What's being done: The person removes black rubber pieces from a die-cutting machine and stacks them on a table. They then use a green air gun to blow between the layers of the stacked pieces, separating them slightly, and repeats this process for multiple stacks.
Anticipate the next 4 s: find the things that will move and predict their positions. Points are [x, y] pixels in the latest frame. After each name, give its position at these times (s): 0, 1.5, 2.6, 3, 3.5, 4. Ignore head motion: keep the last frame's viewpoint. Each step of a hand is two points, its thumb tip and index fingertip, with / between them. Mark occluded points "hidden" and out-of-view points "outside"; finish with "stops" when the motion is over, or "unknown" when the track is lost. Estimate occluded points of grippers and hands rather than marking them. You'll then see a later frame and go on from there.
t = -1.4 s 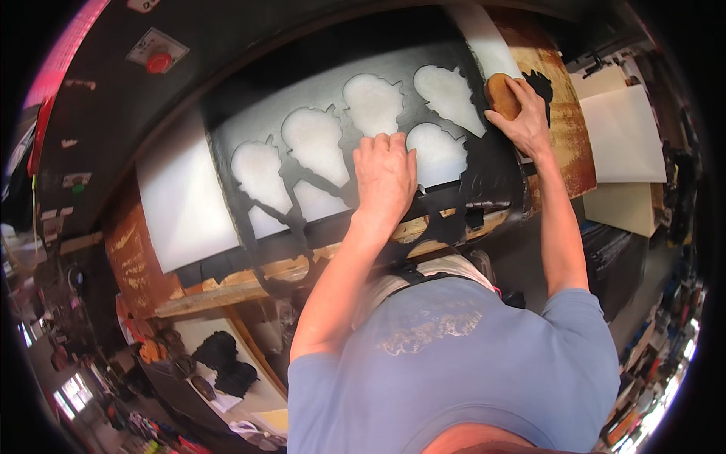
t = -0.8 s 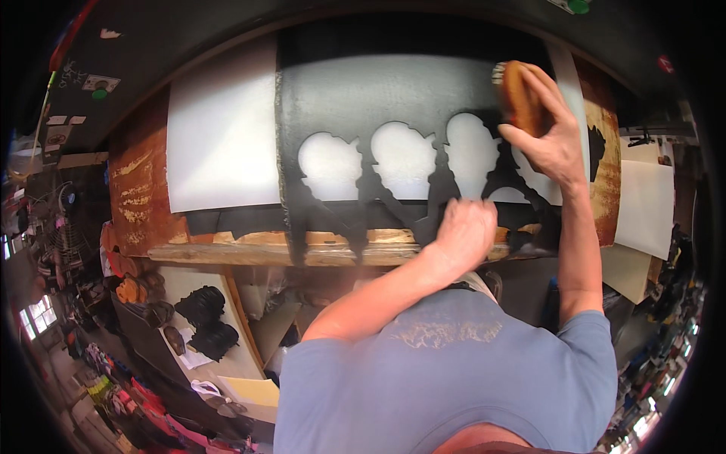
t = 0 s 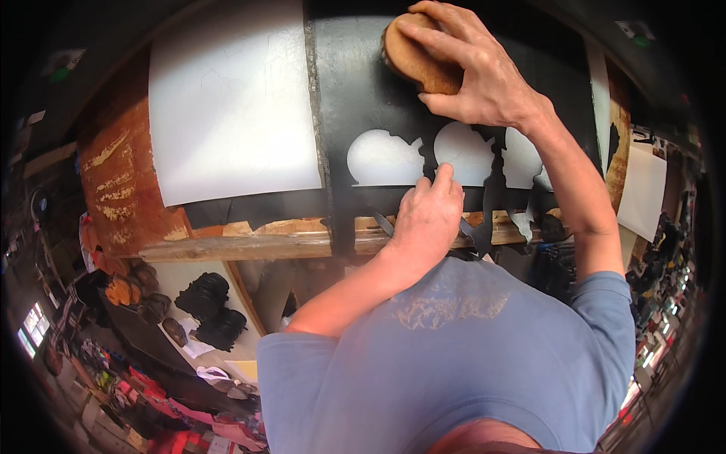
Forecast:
wooden-backed cutting die: [422, 54] [367, 78] hidden hidden hidden hidden
black rubber sheet with cut-outs: [448, 119] [455, 115] [480, 134] [497, 140] [488, 135] [437, 117]
left hand: [456, 199]/[446, 199] [315, 137]/[318, 124] [397, 174]/[393, 174] [484, 155]/[472, 147] [445, 133]/[426, 131] [455, 147]/[437, 149]
right hand: [431, 87]/[397, 24] [387, 125]/[381, 63] [573, 161]/[567, 163] [578, 163]/[576, 160] [564, 168]/[562, 172] [602, 177]/[594, 168]

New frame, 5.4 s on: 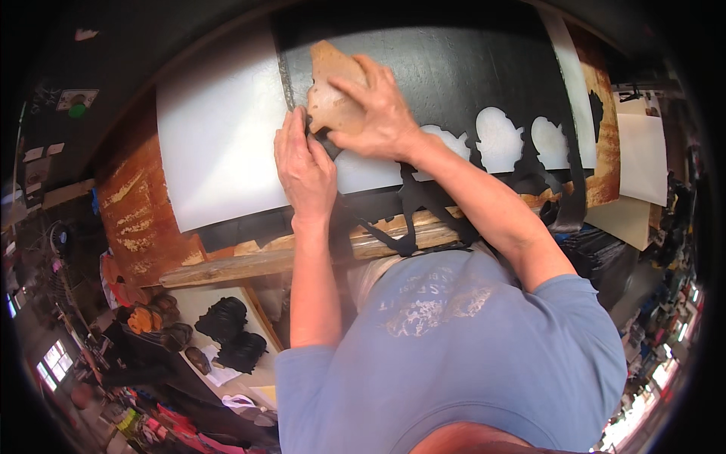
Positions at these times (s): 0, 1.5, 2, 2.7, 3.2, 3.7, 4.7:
wooden-backed cutting die: [336, 93] [420, 92] [420, 92] [420, 92] [405, 71] [489, 84] [495, 76]
black rubber sheet with cut-outs: [437, 113] [437, 113] [443, 130] [447, 121] [435, 102] [440, 108] [434, 103]
left hand: [308, 138]/[299, 109] [419, 200]/[416, 200] [401, 174]/[391, 171] [414, 186]/[409, 190] [337, 144]/[312, 131] [302, 78]/[295, 77] [305, 56]/[318, 51]
right hand: [335, 134]/[334, 74] [624, 69]/[616, 65] [541, 148]/[546, 135] [565, 139]/[566, 133] [394, 109]/[401, 49] [477, 115]/[492, 63] [367, 75]/[370, 63]

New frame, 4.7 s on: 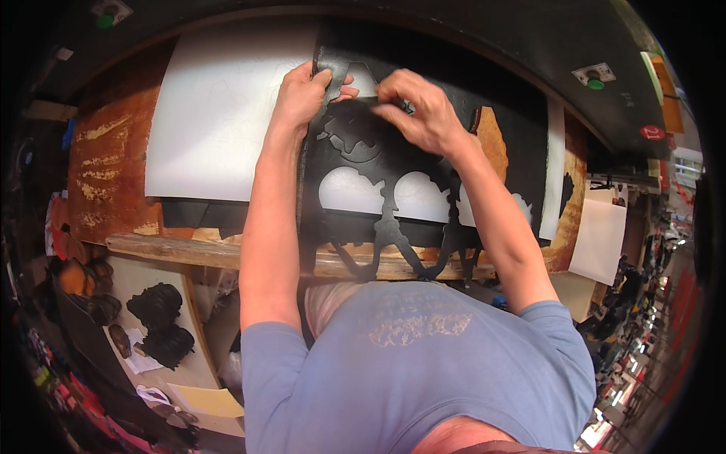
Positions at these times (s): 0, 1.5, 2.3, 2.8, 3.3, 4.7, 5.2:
patterned black rubber cut pieces: [361, 123] [428, 122] [483, 174] [393, 159] [319, 200] [139, 308] [151, 309]
left hand: [328, 71]/[340, 70] [405, 96]/[385, 83] [380, 87]/[377, 84] [362, 164]/[374, 146] [306, 219]/[306, 193] [153, 310]/[154, 309] [159, 314]/[159, 312]
right hand: [380, 110]/[388, 100] [417, 77]/[419, 69] [501, 159]/[520, 135] [445, 132]/[423, 111] [357, 185]/[353, 144] [143, 295]/[138, 283] [150, 303]/[143, 292]

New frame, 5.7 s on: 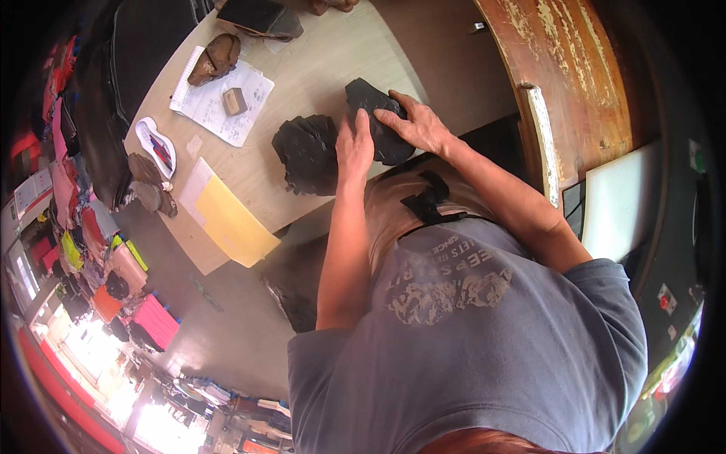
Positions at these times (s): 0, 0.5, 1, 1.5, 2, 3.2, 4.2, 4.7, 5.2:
stack of black rubber pieces: [381, 125] [384, 122] [387, 122] [392, 126] [406, 145] [411, 134] [360, 131] [321, 191] [319, 237]
green air gun: hidden hidden hidden hidden hidden hidden hidden [361, 53] [389, 268]
left hand: [361, 110]/[349, 109] [366, 120]/[354, 111] [374, 123]/[359, 106] [390, 122]/[361, 106] [389, 134]/[387, 110] [375, 147]/[411, 128] [281, 158]/[311, 100] [290, 197]/[303, 168] [305, 244]/[313, 209]
right hand: [378, 115]/[395, 95] [379, 129]/[393, 94] [381, 130]/[386, 81] [393, 139]/[395, 73] [403, 157]/[408, 72] [436, 171]/[464, 83] unknown

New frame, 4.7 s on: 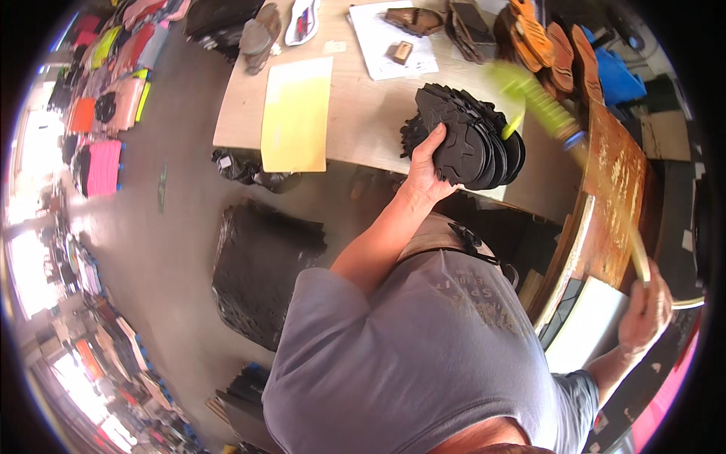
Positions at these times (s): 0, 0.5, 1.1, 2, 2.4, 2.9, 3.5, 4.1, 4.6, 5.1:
stack of black rubber pieces: [470, 138] [431, 169] [349, 198] [302, 227] [280, 222] [258, 206] [269, 213] [279, 197] [279, 199] [307, 165]
green air gun: [539, 102] [448, 241] [503, 216] [551, 209] stops
yellow and white paper sheets: [296, 115] [296, 115] [296, 115] [296, 115] [296, 115] [325, 90] [376, 36] [375, 41] [357, 48] [357, 48]
left hand: [439, 125]/[461, 120] [410, 165]/[432, 151] [312, 203]/[331, 191] [272, 244]/[287, 215] [250, 237]/[271, 210] [232, 217]/[253, 195] [247, 228]/[263, 205] [254, 210]/[280, 186] [252, 208]/[276, 186] [271, 160]/[298, 139]
right hand: [643, 275]/[650, 257] [467, 269]/[467, 238] [488, 247]/[485, 232] [403, 202]/[404, 191] [320, 163]/[322, 172] [370, 101]/[373, 94] outside [402, 66]/[419, 61] [383, 77]/[398, 69] [556, 200]/[568, 187]

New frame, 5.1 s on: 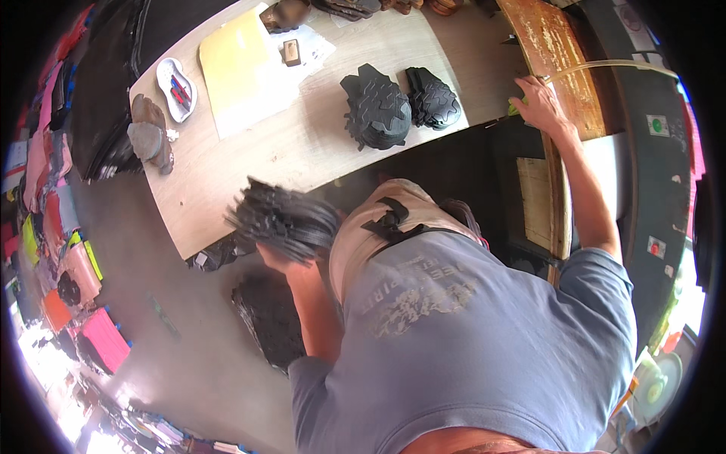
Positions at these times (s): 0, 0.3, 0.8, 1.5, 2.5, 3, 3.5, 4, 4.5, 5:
stack of black rubber pieces: [286, 221] [325, 194] [311, 237] [292, 261] [317, 276] [249, 259] [247, 251] [287, 267] [330, 277] [280, 256]
green air gun: [516, 107] [514, 110] [491, 159] [409, 197] [412, 199] [403, 208] [402, 176] [393, 146] [397, 176] [397, 165]
left hand: [250, 242]/[260, 205] [291, 222]/[299, 183] [292, 260]/[298, 249] [277, 285]/[281, 271] [295, 299]/[296, 268] [232, 293]/[224, 258] [228, 287]/[221, 252] [274, 294]/[268, 256] [333, 292]/[308, 249] [263, 285]/[259, 254]
right hand: [516, 97]/[518, 80] [527, 105]/[527, 105] [511, 173]/[507, 169] [415, 209]/[408, 187] [420, 205]/[410, 183] [412, 212]/[405, 191] [406, 193]/[398, 172] [401, 171]/[384, 149] [417, 188]/[403, 160] [402, 189]/[397, 166]

